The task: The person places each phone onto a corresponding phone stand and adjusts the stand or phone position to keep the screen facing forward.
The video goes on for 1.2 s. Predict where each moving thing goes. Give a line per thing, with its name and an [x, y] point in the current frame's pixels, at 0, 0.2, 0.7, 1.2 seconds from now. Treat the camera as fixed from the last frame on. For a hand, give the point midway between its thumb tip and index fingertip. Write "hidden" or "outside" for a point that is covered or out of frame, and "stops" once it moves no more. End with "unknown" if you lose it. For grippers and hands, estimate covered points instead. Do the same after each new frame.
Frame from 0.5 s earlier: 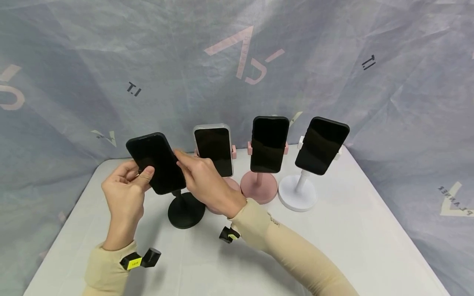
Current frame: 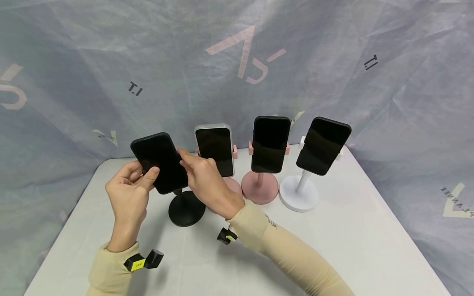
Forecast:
right hand: [179, 156] [179, 157] [178, 156] [183, 167]

